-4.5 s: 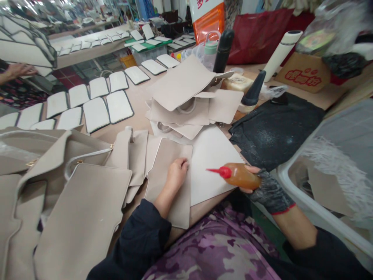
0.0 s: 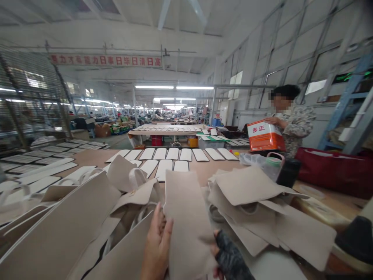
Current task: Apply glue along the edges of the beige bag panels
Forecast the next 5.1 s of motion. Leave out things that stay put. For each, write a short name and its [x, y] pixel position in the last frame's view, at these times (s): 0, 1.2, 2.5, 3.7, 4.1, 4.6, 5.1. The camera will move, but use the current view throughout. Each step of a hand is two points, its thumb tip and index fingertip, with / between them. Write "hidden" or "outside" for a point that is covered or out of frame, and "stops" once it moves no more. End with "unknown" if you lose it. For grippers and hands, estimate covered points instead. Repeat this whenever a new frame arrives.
beige bag panel: [186, 222] [198, 178] stops
beige bag panel: hidden [191, 204] outside outside outside outside outside
left hand: [168, 221]/[161, 205] [152, 266]/[163, 240] [190, 279]/[183, 266] outside outside outside outside

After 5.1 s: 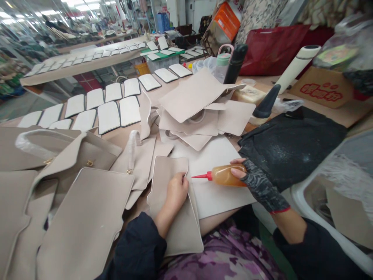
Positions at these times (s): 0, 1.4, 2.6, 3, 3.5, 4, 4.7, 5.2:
glue bottle with red nozzle: [227, 175] [215, 160] [221, 178] [227, 192] [235, 208] [243, 212] [242, 155] hidden
left hand: [184, 179]/[187, 174] [185, 179]/[188, 173] [185, 179]/[189, 175] [185, 178]/[188, 174] [185, 178]/[188, 174] [186, 178]/[188, 174] [189, 202]/[192, 182] [194, 208]/[191, 175]
right hand: [233, 169]/[233, 164] [219, 154]/[219, 149] [225, 170]/[225, 166] [231, 182]/[230, 177] [238, 197]/[235, 191] [245, 198]/[241, 193] [247, 164]/[235, 158] unknown

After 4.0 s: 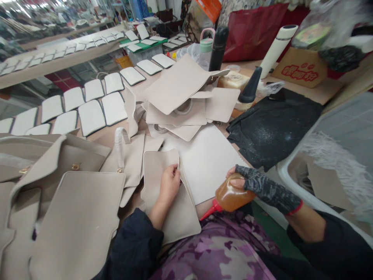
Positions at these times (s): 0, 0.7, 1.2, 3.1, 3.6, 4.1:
glue bottle with red nozzle: [233, 194] [228, 141] hidden [220, 146] stops
beige bag panel: [170, 195] [171, 197] [171, 196] [146, 157] [134, 68] [129, 101]
left hand: [179, 170]/[180, 166] [183, 192]/[185, 173] [188, 197]/[183, 166] [101, 177]/[83, 159] unknown
right hand: [233, 180]/[230, 176] [232, 148]/[222, 144] unknown

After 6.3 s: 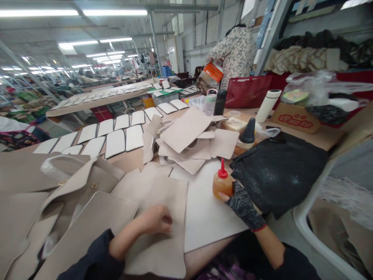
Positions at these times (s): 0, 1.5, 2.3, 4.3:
glue bottle with red nozzle: hidden [211, 188] [212, 195] [239, 191]
beige bag panel: [162, 226] [169, 233] [170, 232] [172, 230]
left hand: [173, 228]/[173, 227] [177, 213]/[181, 210] [180, 213]/[183, 209] [180, 210]/[183, 207]

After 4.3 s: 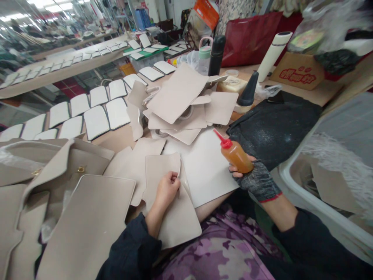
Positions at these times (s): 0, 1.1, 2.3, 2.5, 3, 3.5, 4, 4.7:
glue bottle with red nozzle: [235, 156] [227, 148] [202, 157] stops
beige bag panel: [171, 200] [167, 205] [155, 191] [155, 190] [145, 188] [143, 187] [140, 183] [145, 185]
left hand: [177, 180]/[179, 177] [152, 189]/[138, 179] [139, 203]/[132, 188] [139, 204]/[132, 187] [125, 197]/[118, 185] [124, 190]/[117, 180] [119, 186]/[110, 179] [122, 190]/[113, 179]
right hand: [243, 156]/[228, 156] [224, 157]/[234, 144] [160, 154]/[163, 158] [155, 154]/[157, 156] [150, 170]/[157, 165] [162, 182]/[162, 176] [166, 192]/[168, 175] [161, 178]/[160, 167]

